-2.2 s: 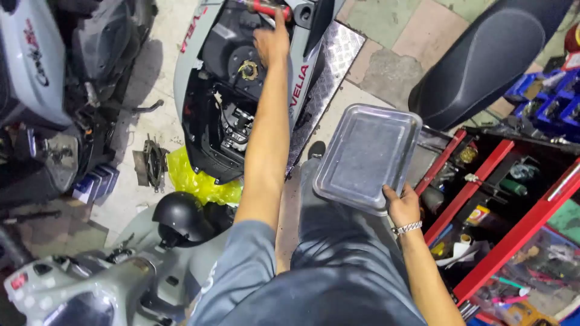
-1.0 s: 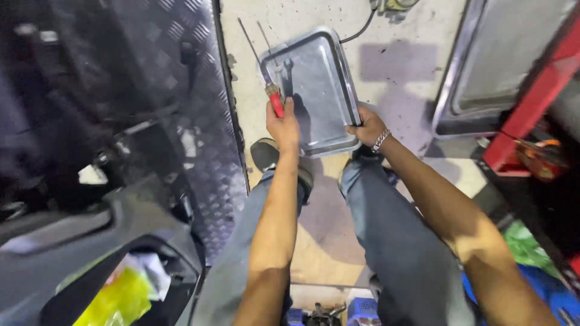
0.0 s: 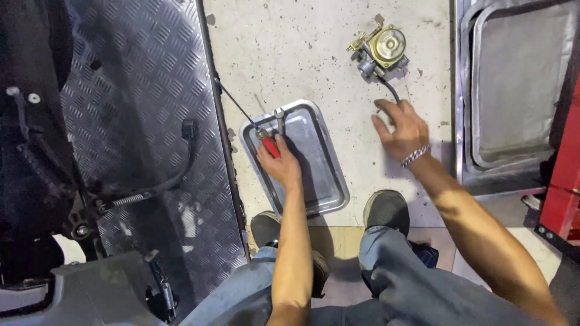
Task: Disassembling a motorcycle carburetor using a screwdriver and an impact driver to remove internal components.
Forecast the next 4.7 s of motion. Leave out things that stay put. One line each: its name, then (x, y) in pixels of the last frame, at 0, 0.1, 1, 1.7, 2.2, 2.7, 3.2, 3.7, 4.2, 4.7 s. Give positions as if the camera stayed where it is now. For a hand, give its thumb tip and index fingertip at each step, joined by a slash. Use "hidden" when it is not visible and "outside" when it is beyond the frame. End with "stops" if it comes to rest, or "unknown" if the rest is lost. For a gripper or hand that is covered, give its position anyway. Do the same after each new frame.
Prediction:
red-handled screwdriver: (257, 129) (281, 124) (452, 79) (343, 120) (338, 118) (342, 126) outside outside outside outside
silver combination wrench: (282, 131) (295, 132) stops
carburetor with brass cap and hose: (382, 51) (382, 51) (390, 59) (311, 147) (300, 151) (282, 140) outside hidden hidden hidden
left hand: (280, 135)/(275, 141) (305, 130)/(299, 133) (409, 46)/(395, 54) (289, 149)/(281, 139) (292, 167)/(270, 141) (310, 173)/(241, 142) unknown
right hand: (375, 117)/(377, 103) (360, 135)/(360, 121) (429, 104)/(433, 89) (331, 139)/(332, 141) (318, 145)/(327, 146) (309, 159)/(323, 156) outside outside outside outside

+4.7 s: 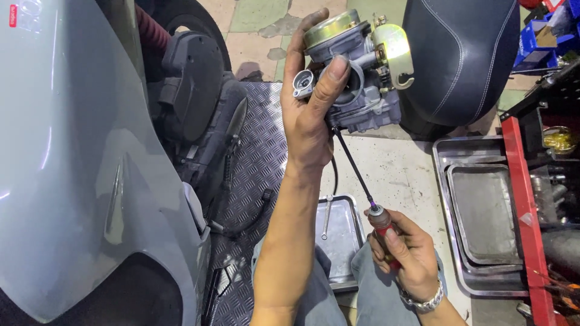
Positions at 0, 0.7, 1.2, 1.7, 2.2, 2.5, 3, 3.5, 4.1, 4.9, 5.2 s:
red-handled screwdriver: (372, 203) (366, 209) (374, 204) (381, 209) (373, 215) (377, 219) (386, 226) (391, 189) (376, 198) (384, 195) (383, 195)
carburetor with brass cap and hose: (352, 72) (348, 89) (350, 92) (319, 87) (327, 95) (333, 97) (343, 105) (341, 85) (337, 80) (357, 86) (359, 86)
left hand: (343, 71)/(319, 14) (339, 84)/(319, 46) (352, 87)/(326, 54) (290, 80)/(309, 60) (300, 97)/(313, 50) (302, 100)/(328, 68) (315, 110)/(325, 73) (334, 81)/(316, 41) (288, 86)/(336, 58) (309, 76)/(348, 53) (314, 72)/(368, 48)
right hand: (387, 233)/(373, 212) (376, 234)/(363, 222) (389, 227)/(379, 215) (391, 239)/(387, 219) (385, 245)/(380, 224) (394, 248)/(372, 232) (406, 241)/(380, 258) (383, 217)/(400, 204) (379, 226)/(373, 213) (382, 222)/(381, 210) (380, 222)/(381, 208)

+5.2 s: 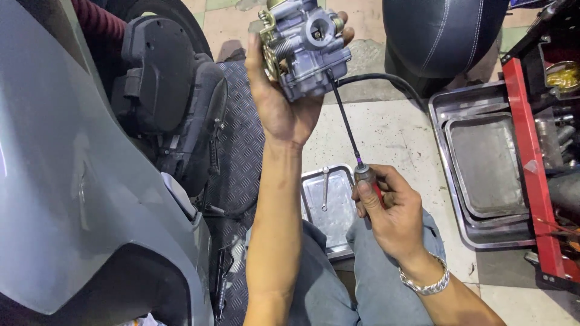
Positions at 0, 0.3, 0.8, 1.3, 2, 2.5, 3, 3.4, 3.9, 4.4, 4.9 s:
red-handled screwdriver: (359, 159) (366, 161) (361, 167) (362, 171) (371, 180) (383, 166) (338, 140) (324, 177) (320, 180) (321, 183) (319, 190)
carburetor with brass cap and hose: (305, 47) (313, 45) (287, 42) (268, 49) (293, 47) (321, 48) (281, 97) (288, 159) (290, 174) (289, 183) (290, 189)
left hand: (251, 42)/(306, 2) (283, 87)/(302, 40) (289, 72)/(292, 17) (297, 95)/(281, 27) (320, 97)/(325, 45) (355, 89)/(337, 55) (312, 121)/(298, 106) (311, 172)/(295, 159) (308, 185)/(292, 173) (306, 195)/(290, 182) (305, 200)/(291, 189)
right hand: (358, 188)/(359, 173) (364, 190)/(365, 174) (363, 193)/(362, 176) (361, 199)/(360, 179) (385, 199)/(356, 202) (369, 182)/(384, 174) (341, 145)/(331, 143) (329, 179)/(322, 174) (330, 180)/(322, 179) (328, 184)/(322, 180) (328, 192)/(321, 191)

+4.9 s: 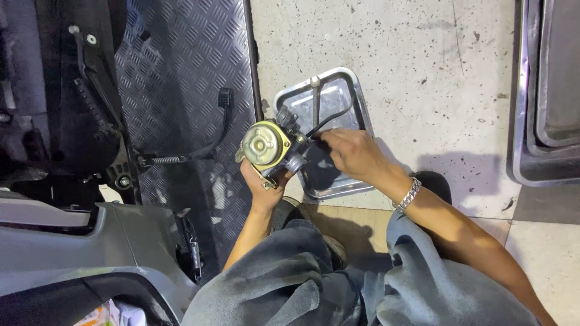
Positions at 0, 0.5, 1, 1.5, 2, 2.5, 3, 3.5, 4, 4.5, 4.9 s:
red-handled screwdriver: (319, 139) (312, 154) (313, 157) (308, 157) (308, 161) (353, 141) (349, 138) (343, 133) (334, 124) stops
silver combination wrench: (315, 105) (315, 105) (315, 105) (315, 105) (315, 105) (315, 105) (315, 105) (340, 87) (381, 45) stops
carburetor with brass cap and hose: (273, 149) (272, 164) (272, 163) (260, 162) (256, 159) (257, 160) (267, 163) (268, 165) (278, 163) (293, 135) (287, 133)
left hand: (296, 163)/(275, 148) (296, 175)/(276, 165) (291, 178)/(273, 165) (283, 190)/(255, 170) (284, 187)/(246, 164) (288, 177)/(250, 154) (292, 173)/(271, 169) (292, 183)/(269, 160) (295, 183)/(280, 160) (300, 174)/(275, 135) (286, 148)/(282, 122)
right hand: (332, 141)/(322, 140) (330, 149)/(322, 151) (325, 157)/(318, 157) (325, 151)/(319, 151) (324, 154)/(324, 154) (359, 138)/(363, 132) (349, 99)/(351, 83) (340, 88)/(335, 83) (293, 110)/(292, 111) (302, 157)/(304, 108) (291, 163)/(311, 113)

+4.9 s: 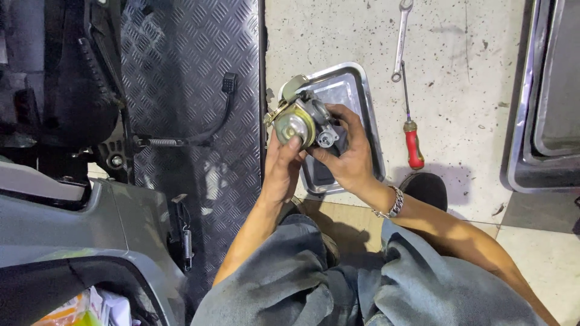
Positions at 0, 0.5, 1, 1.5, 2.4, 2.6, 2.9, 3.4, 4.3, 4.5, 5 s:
red-handled screwdriver: (408, 118) (408, 117) (356, 126) (329, 127) (329, 134) (328, 129) (335, 127) (333, 125) (338, 125) (339, 124) (334, 131)
carburetor with brass cap and hose: (303, 121) (278, 98) (262, 83) (248, 77) (273, 84) (275, 84) (267, 82) (263, 75) (259, 73) (263, 78) (260, 78)
left hand: (302, 137)/(295, 110) (256, 106)/(276, 89) (209, 69)/(265, 64) (189, 81)/(230, 38) (219, 74)/(272, 71) (223, 74)/(273, 73) (219, 74)/(271, 73) (216, 78)/(255, 49) (218, 80)/(253, 49) (220, 82)/(262, 58) (212, 79)/(256, 59)
right hand: (306, 153)/(330, 103) (395, 112)/(411, 98) (353, 126)/(340, 117) (334, 124)/(325, 115) (327, 128)/(322, 127) (334, 126)/(322, 125) (339, 122)/(328, 115) (331, 127)/(336, 123) (333, 127)/(338, 126) (339, 123)/(350, 122) (331, 129)/(341, 128)

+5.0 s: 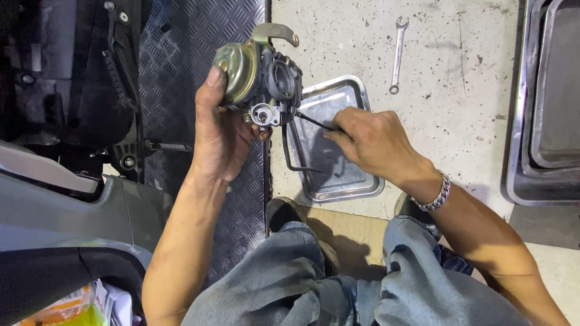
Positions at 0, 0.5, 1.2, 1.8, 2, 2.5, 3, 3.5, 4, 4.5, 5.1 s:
red-handled screwdriver: (326, 128) (342, 136) (342, 138) (403, 125) (425, 114) (386, 116) (352, 127) (332, 128) (321, 133) (323, 133) (330, 133)
carburetor with brass cap and hose: (258, 78) (272, 87) (282, 95) (275, 97) (278, 100) (288, 101) (260, 97) (250, 102) (253, 111) (267, 119) (274, 117)
left hand: (216, 76)/(256, 63) (224, 75)/(275, 83) (247, 86)/(285, 94) (244, 87)/(280, 96) (252, 103)/(281, 90) (252, 106)/(278, 97) (205, 88)/(248, 87) (195, 86)/(242, 72) (196, 89)/(246, 78) (218, 103)/(258, 82) (227, 104)/(269, 82)
right hand: (328, 131)/(337, 130) (315, 126)/(315, 114) (321, 125)/(326, 122) (349, 129)/(353, 113) (396, 111)/(407, 94) (378, 114)/(369, 106) (343, 119)/(334, 115) (328, 125)/(319, 120) (323, 132)/(315, 137) (324, 130)/(324, 131) (329, 133)/(332, 128)

